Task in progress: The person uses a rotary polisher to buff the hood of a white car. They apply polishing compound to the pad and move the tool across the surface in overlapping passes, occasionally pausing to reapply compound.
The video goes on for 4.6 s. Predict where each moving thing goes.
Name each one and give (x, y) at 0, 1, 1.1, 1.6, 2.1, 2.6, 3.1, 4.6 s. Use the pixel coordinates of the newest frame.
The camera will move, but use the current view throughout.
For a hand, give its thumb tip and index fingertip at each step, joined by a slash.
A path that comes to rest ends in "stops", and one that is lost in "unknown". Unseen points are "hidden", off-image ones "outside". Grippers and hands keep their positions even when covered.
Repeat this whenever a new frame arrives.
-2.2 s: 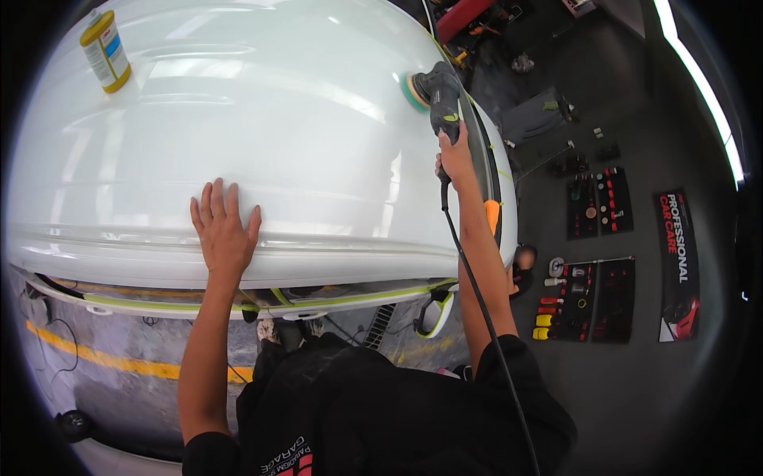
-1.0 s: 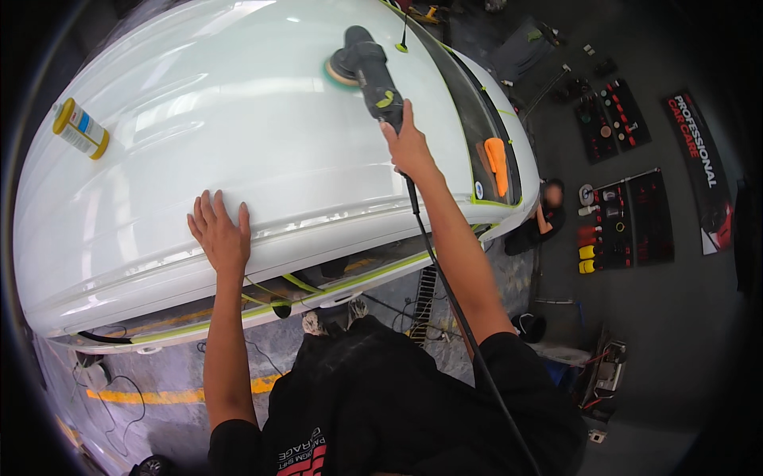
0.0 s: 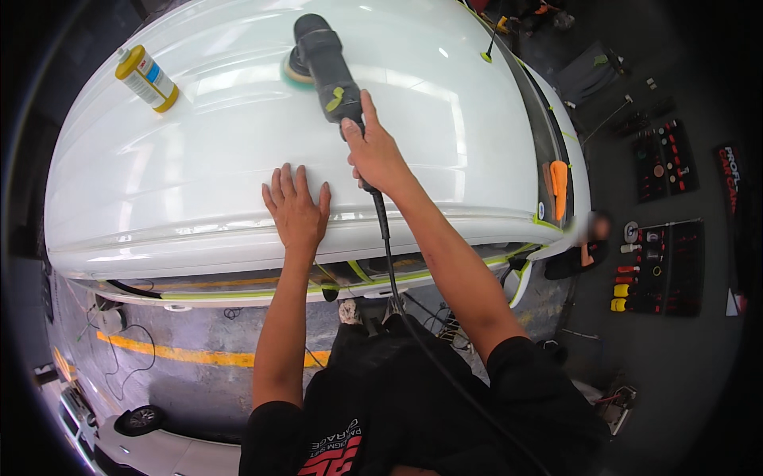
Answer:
black rotary polisher with green pad: (330, 74) (429, 100) (448, 103) (395, 96) (302, 118) (474, 140) (522, 165) (441, 185)
left hand: (323, 186)/(299, 168) (319, 184)/(297, 166) (320, 185)/(297, 166) (308, 152)/(291, 140) (286, 59)/(291, 55) (457, 81)/(461, 79) (519, 117)/(526, 121) (439, 123)/(431, 111)
right hand: (345, 124)/(367, 97) (440, 162)/(463, 140) (458, 164)/(478, 147) (398, 161)/(425, 139) (333, 192)/(346, 155) (504, 205)/(497, 187) (538, 221)/(537, 206) (445, 275)/(463, 237)

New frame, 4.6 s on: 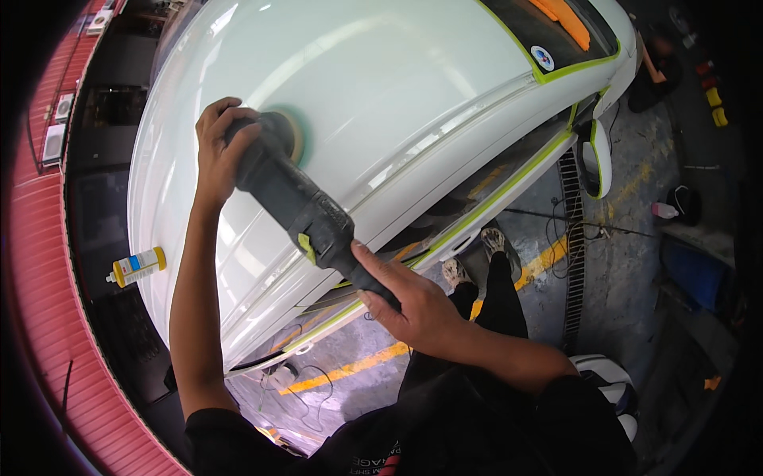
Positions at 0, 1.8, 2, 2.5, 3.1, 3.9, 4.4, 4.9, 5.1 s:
black rotary polisher with green pad: (292, 200) (394, 46) (364, 62) (329, 74) (419, 27) (328, 145) (442, 99) (350, 209) (441, 154)
left hand: (253, 132)/(252, 120) outside (321, 12)/(334, 4) (288, 30)/(301, 20) outside (286, 81)/(286, 74) (423, 28)/(410, 20) (302, 134)/(298, 125) (401, 78)/(385, 74)
right hand: (364, 301)/(360, 238) (454, 126)/(454, 95) (427, 140)/(428, 99) (410, 138)/(407, 99) (478, 96)/(476, 83) (405, 235)/(409, 178) (498, 214)/(509, 171) (446, 315)/(450, 240) (534, 274)/(540, 209)

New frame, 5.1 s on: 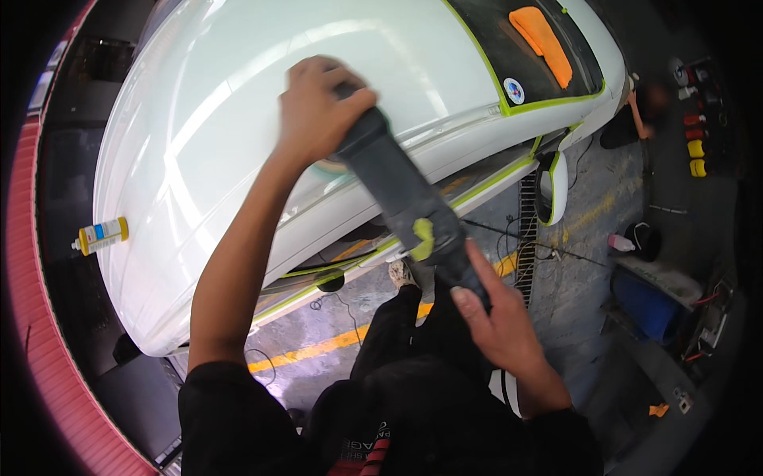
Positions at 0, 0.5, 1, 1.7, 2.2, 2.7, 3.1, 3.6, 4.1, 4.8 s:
black rotary polisher with green pad: (387, 176) (364, 169) (397, 118) (332, 140) (404, 116) (352, 180) (452, 136) (426, 142) (430, 97) (429, 96)
left hand: (366, 99)/(354, 91) (337, 86)/(327, 74) (377, 18)/(363, 21) (310, 34)/(302, 39) (393, 13)/(381, 13) (311, 73)/(299, 83) (461, 179)/(423, 165) (459, 148)/(425, 136) (453, 94)/(418, 84) (445, 110)/(411, 91)
right hand: (456, 293)/(471, 236) (420, 277)/(435, 225) (430, 231)/(452, 188) (378, 246)/(398, 196) (420, 221)/(444, 183) (422, 284)/(437, 231) (504, 263)/(517, 229) (495, 274)/(512, 235) (480, 210)/(493, 193) (468, 210)/(481, 195)

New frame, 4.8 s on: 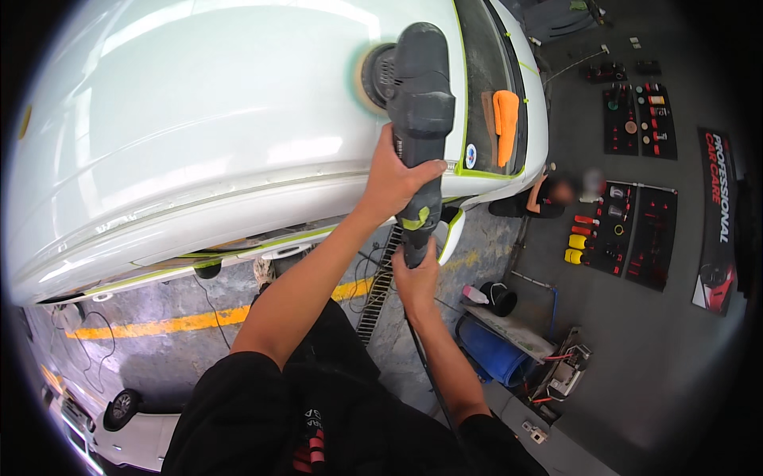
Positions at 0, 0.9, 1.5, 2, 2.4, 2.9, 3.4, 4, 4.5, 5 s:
black rotary polisher with green pad: (421, 133) (442, 117) (447, 133) (434, 172) (419, 174) (427, 167) (403, 129) (396, 81) (439, 106) (289, 166)
left hand: (442, 159)/(410, 122) (463, 152)/(429, 116) (470, 166)/(430, 141) (457, 204)/(417, 174) (449, 208)/(408, 179) (451, 202)/(411, 174) (427, 154)/(388, 123) (419, 113)/(385, 85) (457, 137)/(424, 105) (311, 198)/(304, 170)
right hand: (399, 244)/(414, 234) (436, 227)/(447, 216) (451, 261)/(449, 258) (456, 303)/(448, 295) (446, 309)/(442, 299) (448, 306)/(444, 298) (426, 256)/(422, 251) (403, 210)/(405, 208) (422, 224)/(412, 231) (314, 315)/(316, 287)

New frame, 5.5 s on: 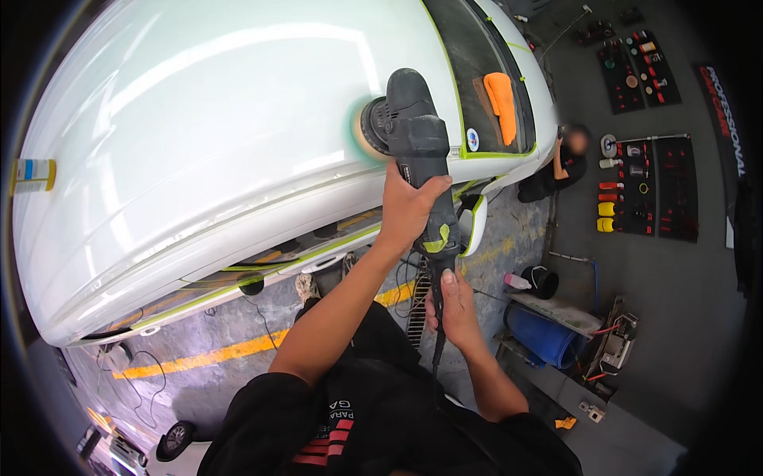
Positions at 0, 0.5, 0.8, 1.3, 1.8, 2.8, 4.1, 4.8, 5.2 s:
black rotary polisher with green pad: (422, 164) (345, 171) (440, 162) (420, 163) (453, 162) (386, 31) (385, 9) (325, 25) outside
left hand: (442, 177)/(415, 156) (373, 184)/(354, 173) (462, 182)/(431, 158) (438, 184)/(412, 160) (470, 178)/(447, 157) (407, 27)/(382, 25) (238, 189)/(212, 169) (247, 189)/(219, 168) (247, 188)/(221, 169)
right hand: (443, 272)/(427, 267) (399, 283)/(399, 266) (457, 263)/(439, 262) (416, 266)/(408, 257) (447, 251)/(428, 248) (403, 111)/(434, 72) (404, 86)/(436, 51) (356, 114)/(387, 64) (340, 56)/(369, 13)

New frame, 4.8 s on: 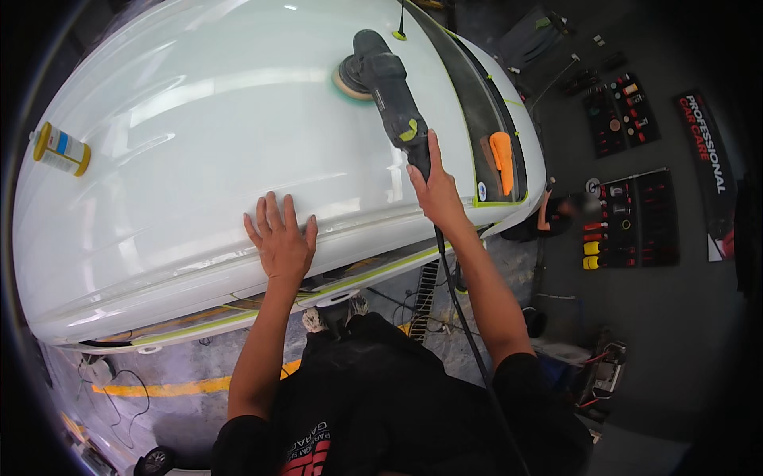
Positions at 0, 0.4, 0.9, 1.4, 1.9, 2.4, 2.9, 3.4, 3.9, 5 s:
black rotary polisher with green pad: (391, 93) (381, 58) (379, 135) (353, 53) (308, 5) (218, 11) (311, 1) (391, 51) (436, 124) (448, 74)
right hand: (409, 169)/(434, 132) (398, 120)/(421, 86) (408, 220)/(431, 177) (379, 110)/(401, 75) (327, 44)/(350, 16) (249, 43)/(265, 12) (329, 37)/(353, 14) (408, 103)/(434, 79) (442, 194)/(470, 168) (452, 127)/(471, 106)

